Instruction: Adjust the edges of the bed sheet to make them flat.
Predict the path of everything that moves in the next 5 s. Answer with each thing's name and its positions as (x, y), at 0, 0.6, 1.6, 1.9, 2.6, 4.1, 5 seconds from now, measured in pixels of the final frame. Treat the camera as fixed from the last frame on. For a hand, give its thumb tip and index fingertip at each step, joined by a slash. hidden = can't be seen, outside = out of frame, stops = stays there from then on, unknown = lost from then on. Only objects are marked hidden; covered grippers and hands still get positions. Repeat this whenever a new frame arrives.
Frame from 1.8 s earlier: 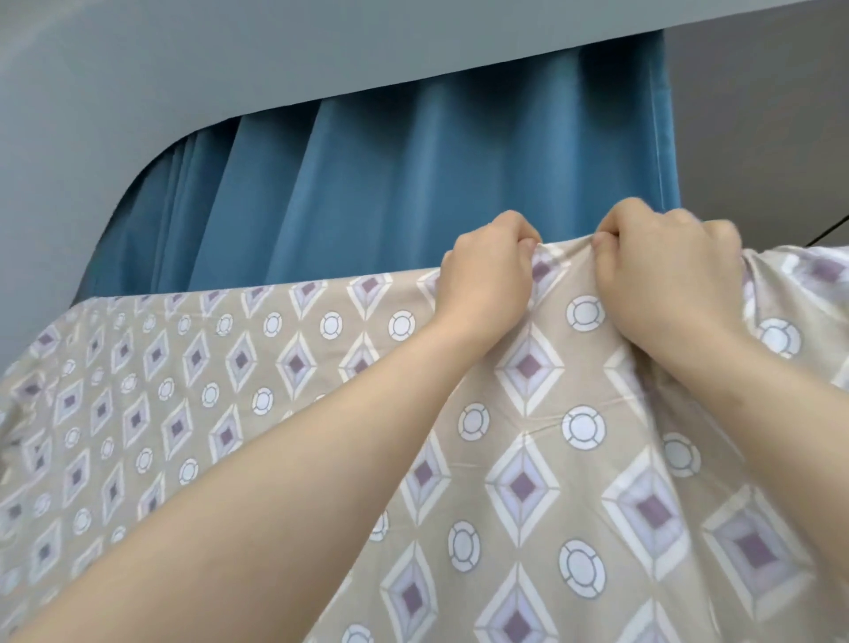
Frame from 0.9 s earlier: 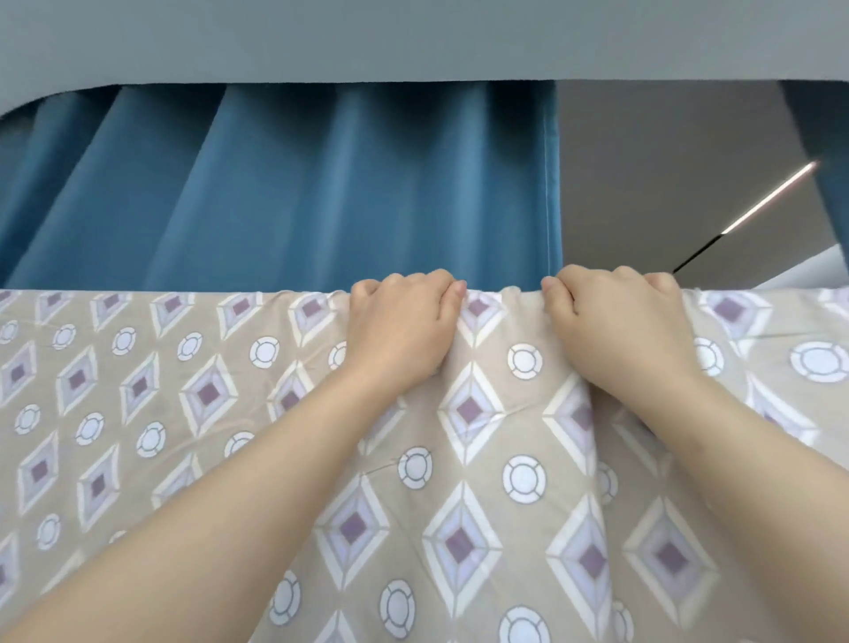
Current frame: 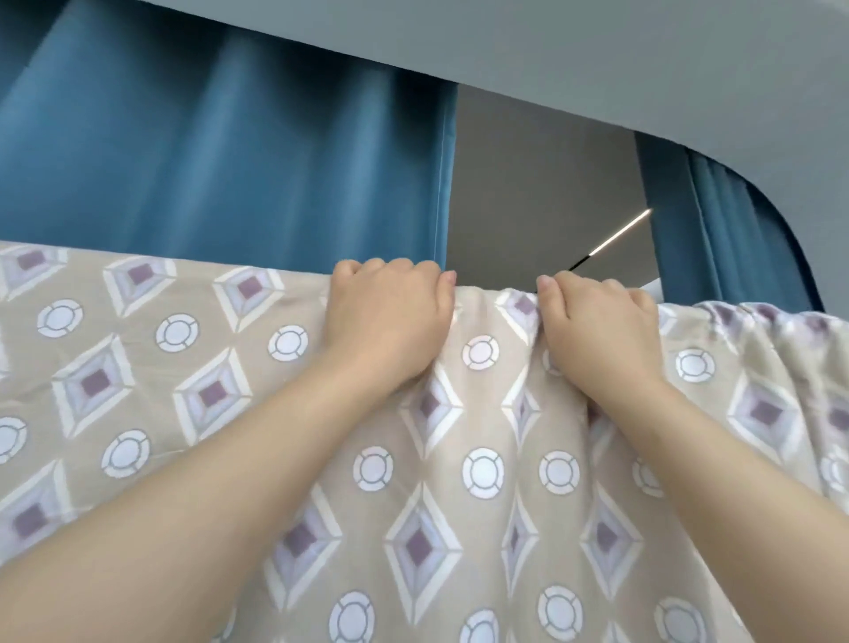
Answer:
beige diamond-patterned bed sheet: (411, 464) (489, 477) (685, 504) (672, 487) (702, 484) outside outside
left hand: (443, 260)/(422, 295) (547, 273)/(520, 295) (727, 304)/(679, 316) (686, 299)/(669, 332) (823, 273)/(779, 310) outside outside
right hand: (553, 274)/(555, 312) (582, 285)/(579, 319) (759, 311)/(720, 315) (786, 318)/(749, 321) outside outside outside

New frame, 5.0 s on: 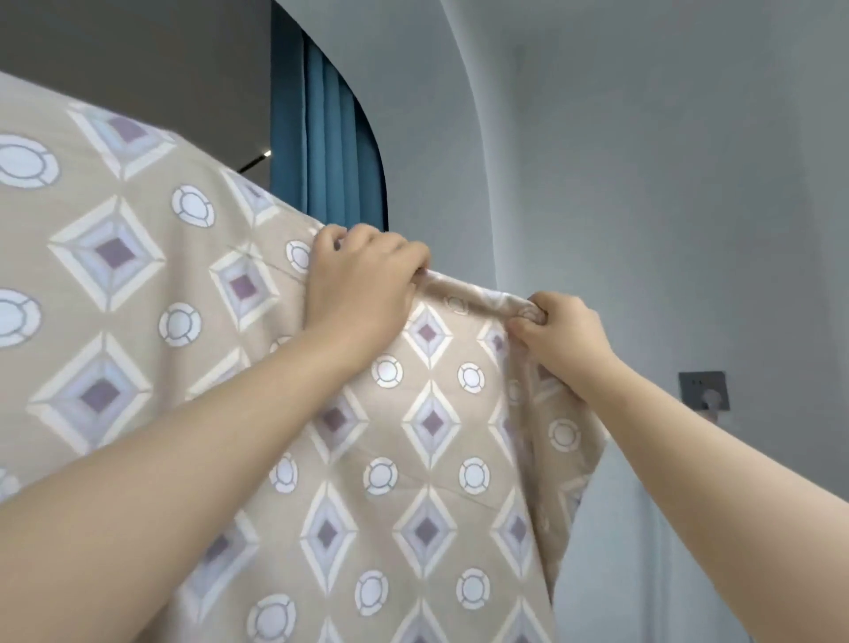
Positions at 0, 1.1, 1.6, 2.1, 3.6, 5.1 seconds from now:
beige diamond-patterned bed sheet: (332, 437) outside outside outside outside (223, 508)
left hand: (405, 272)/(415, 269) (228, 579)/(182, 560) (162, 601)/(125, 577) (189, 591)/(158, 519) (258, 528)/(268, 519) (500, 372)/(482, 324)
right hand: (521, 317)/(527, 331) (228, 547)/(138, 597) outside (392, 551)/(399, 538) (436, 433)/(440, 437) (555, 365)/(497, 392)

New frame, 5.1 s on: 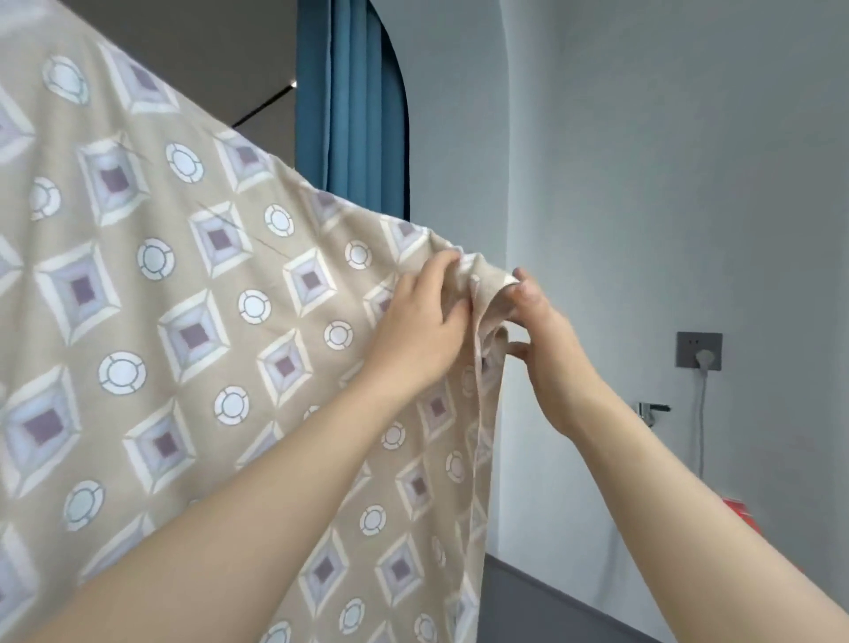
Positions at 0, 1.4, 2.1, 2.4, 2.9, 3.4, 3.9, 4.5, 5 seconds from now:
beige diamond-patterned bed sheet: (245, 365) (167, 330) outside outside outside outside outside outside outside
left hand: (472, 288)/(463, 248) (313, 306)/(321, 298) (124, 267)/(136, 223) (140, 272)/(154, 224) (123, 479)/(140, 428) outside outside outside outside
right hand: (504, 275)/(464, 300) (508, 311)/(510, 300) (258, 312)/(254, 319) (227, 282)/(260, 266) (221, 463)/(239, 433) outside/(345, 619) outside outside outside

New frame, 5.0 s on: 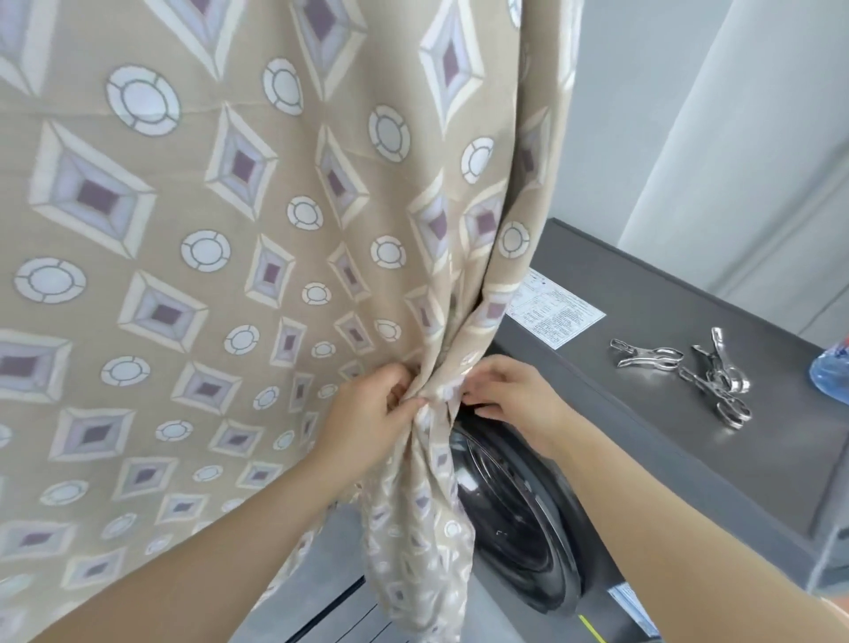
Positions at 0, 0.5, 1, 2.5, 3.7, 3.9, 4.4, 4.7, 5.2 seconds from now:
beige diamond-patterned bed sheet: (279, 292) (261, 299) (284, 312) (304, 324) (314, 324) (320, 316) (322, 276) (333, 211) (355, 102)
left hand: (426, 396)/(416, 398) (391, 389)/(381, 391) (380, 380)/(376, 386) (397, 404)/(386, 381) (431, 415)/(416, 398) (454, 421)/(446, 380) (528, 409)/(530, 317) (511, 291)/(551, 237) (548, 172)/(605, 118)
right hand: (463, 392)/(458, 376) (492, 374)/(482, 377) (493, 385)/(490, 391) (498, 453)/(502, 455) (493, 441)/(497, 434) (504, 379)/(510, 375) (594, 275)/(551, 278) (585, 223)/(509, 243) (712, 113)/(676, 115)

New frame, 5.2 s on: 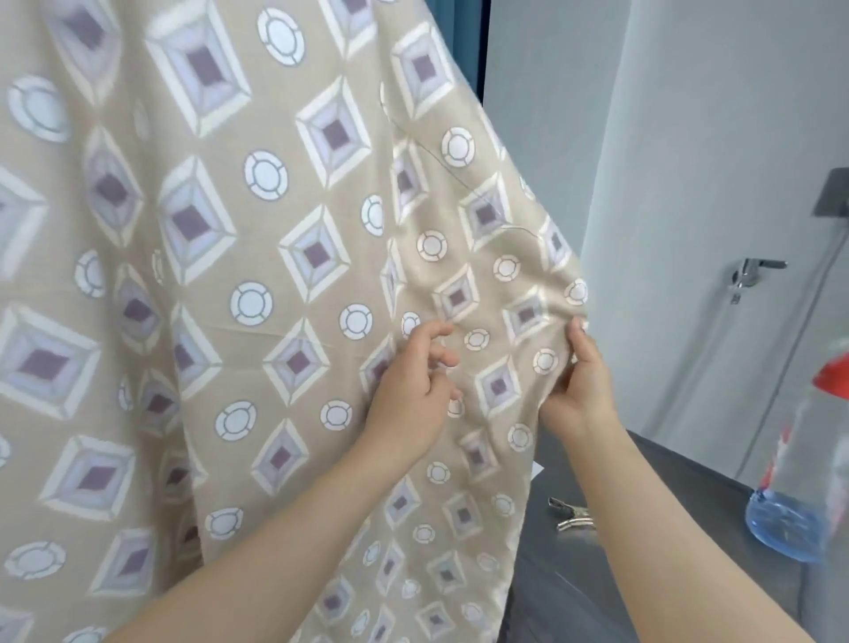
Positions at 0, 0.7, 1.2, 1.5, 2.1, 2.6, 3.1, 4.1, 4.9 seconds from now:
beige diamond-patterned bed sheet: (265, 325) (349, 210) (323, 162) (222, 79) (126, 38) outside outside hidden hidden
left hand: (432, 367)/(463, 333) (524, 236)/(539, 207) (546, 116)/(555, 63) (434, 1)/outside outside outside unknown
right hand: (558, 315)/(533, 315) (632, 155)/(579, 161) (612, 152)/(634, 155) (502, 12)/outside outside outside outside unknown

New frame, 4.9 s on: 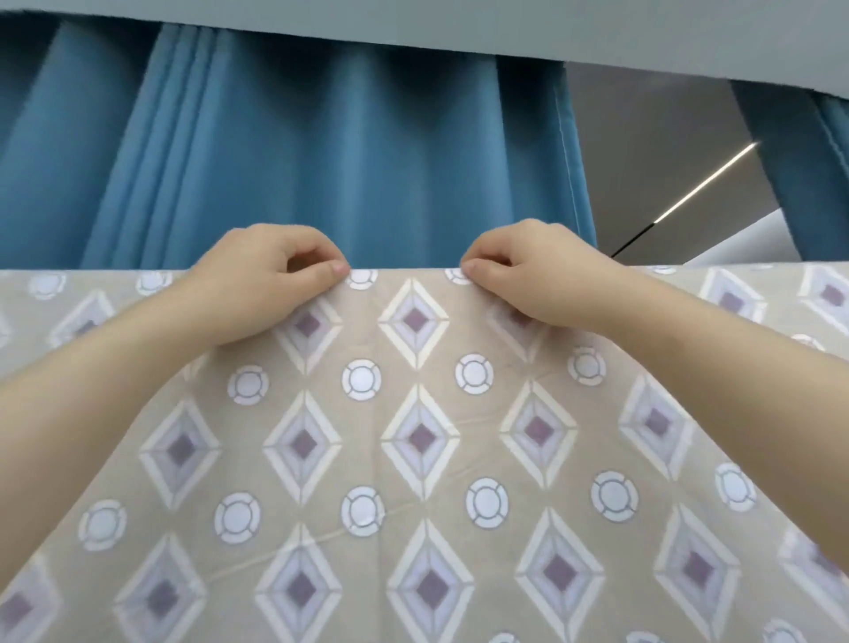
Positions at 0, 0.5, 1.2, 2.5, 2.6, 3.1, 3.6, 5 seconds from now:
beige diamond-patterned bed sheet: (424, 457) (384, 441) (165, 455) outside outside outside outside outside
left hand: (348, 262)/(352, 279) (324, 275)/(323, 284) (102, 249)/(108, 248) outside outside outside outside outside
right hand: (466, 256)/(454, 279) (479, 271)/(471, 289) (234, 241)/(230, 260) (15, 252)/(20, 268) (20, 248)/(14, 266) outside/(5, 271) outside outside

